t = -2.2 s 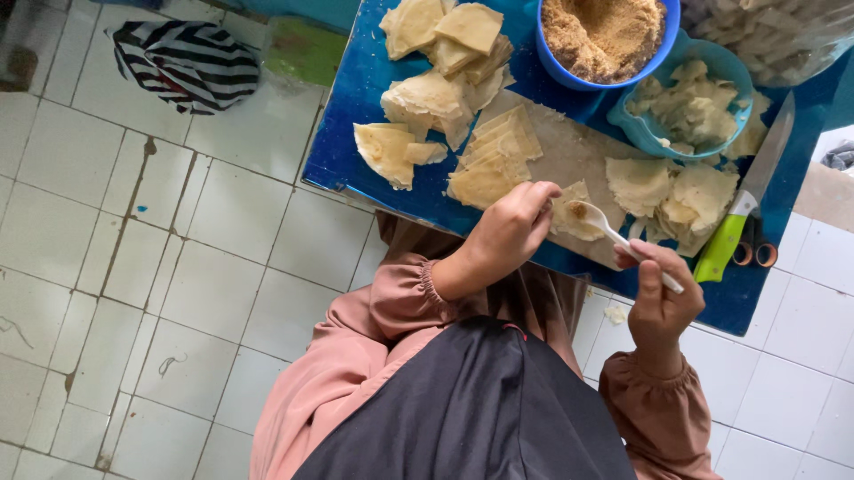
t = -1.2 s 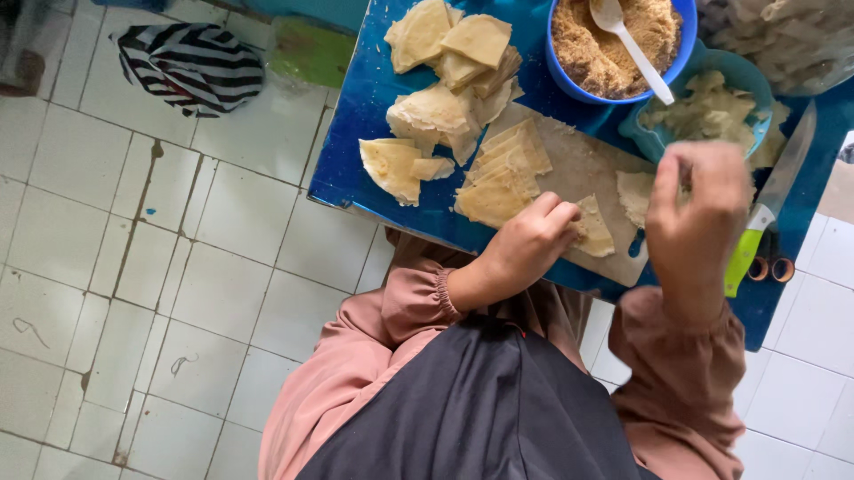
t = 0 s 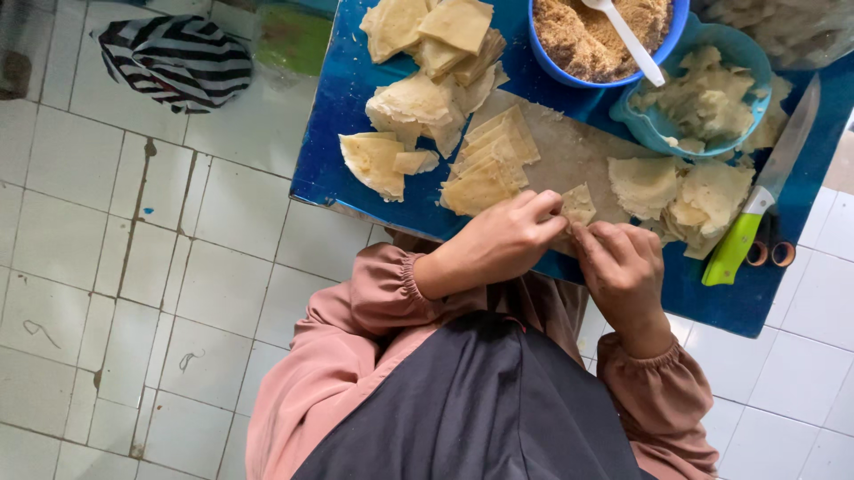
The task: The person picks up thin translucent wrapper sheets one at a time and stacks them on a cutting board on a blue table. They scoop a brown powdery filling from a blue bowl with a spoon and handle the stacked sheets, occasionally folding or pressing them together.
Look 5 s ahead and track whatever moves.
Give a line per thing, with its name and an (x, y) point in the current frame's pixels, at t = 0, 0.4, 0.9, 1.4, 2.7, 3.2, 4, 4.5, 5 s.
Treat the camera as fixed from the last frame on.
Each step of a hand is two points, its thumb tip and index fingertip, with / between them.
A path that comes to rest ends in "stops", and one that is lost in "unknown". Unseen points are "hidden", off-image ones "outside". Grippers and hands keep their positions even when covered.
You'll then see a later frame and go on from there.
thin pale wrapper sheet: (575, 209) (581, 207) (581, 206) (579, 204) (583, 198) (590, 198) (603, 157) hidden hidden
left hand: (544, 238)/(555, 226) (555, 226)/(562, 217) (560, 226)/(561, 218) (563, 224)/(556, 218) (562, 217)/(572, 201) (564, 212)/(578, 190) (481, 181)/(468, 132) (469, 153)/(465, 147) (474, 161)/(464, 156)
right hand: (579, 242)/(579, 228) (583, 229)/(589, 222) (586, 231)/(584, 221) (582, 223)/(587, 220) (586, 214)/(594, 203) (593, 205)/(597, 191) (617, 165)/(626, 158) unknown

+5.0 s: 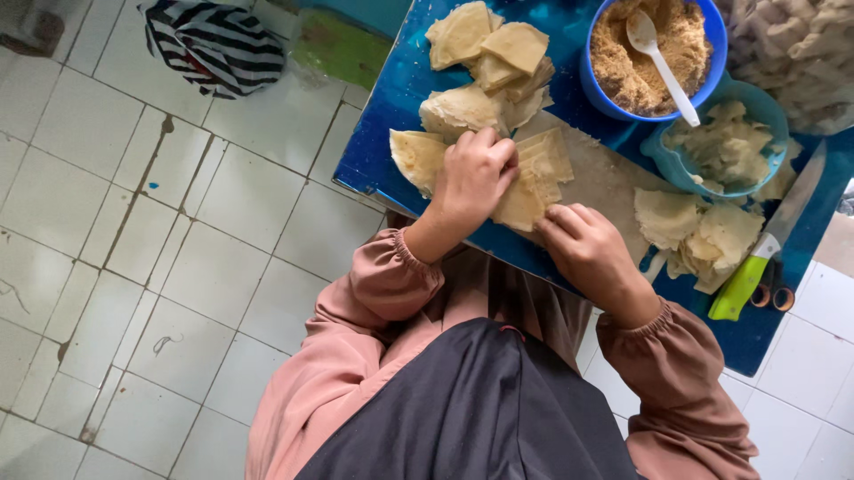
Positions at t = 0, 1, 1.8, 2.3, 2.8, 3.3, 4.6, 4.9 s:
white plastic spoon: (663, 68) (673, 75) (698, 81) (697, 158) (614, 268) (673, 159) (659, 76) (659, 76)
thin pale wrapper sheet: (524, 207) (592, 235) (589, 232) (585, 231) (586, 232) (591, 231) (587, 215) (586, 217)
left hand: (517, 170)/(509, 164) (572, 237)/(569, 228) (564, 235)/(582, 209) (557, 238)/(570, 211) (562, 230)/(573, 208) (580, 235)/(583, 217) (568, 239)/(581, 228) (564, 249)/(575, 234)
right hand: (545, 241)/(539, 223) (710, 97)/(714, 88) (745, 88)/(718, 85) (760, 187)/(728, 177) (633, 298)/(632, 281) (672, 210)/(675, 189) (595, 246)/(595, 231) (592, 237)/(598, 232)

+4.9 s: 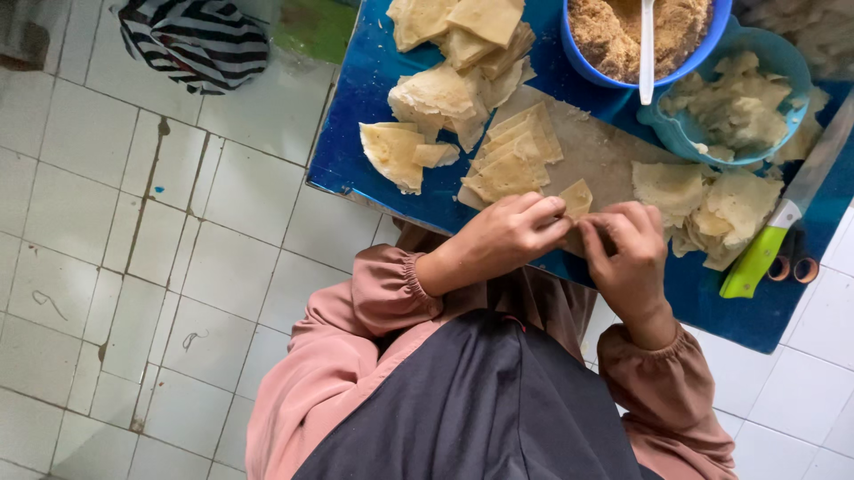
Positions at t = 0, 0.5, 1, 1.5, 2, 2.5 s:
thin pale wrapper sheet: (574, 203) (577, 199) (580, 196) (578, 195) (577, 191) (583, 185)
left hand: (552, 240)/(562, 223) (558, 224)/(562, 215) (563, 206)/(564, 197) (553, 223)/(567, 204) (557, 221)/(561, 191) (565, 196)/(581, 154)
right hand: (582, 223)/(588, 218) (581, 218)/(588, 214) (585, 212)/(588, 205) (583, 217)/(583, 202) (583, 208)/(585, 194) (589, 194)/(591, 180)

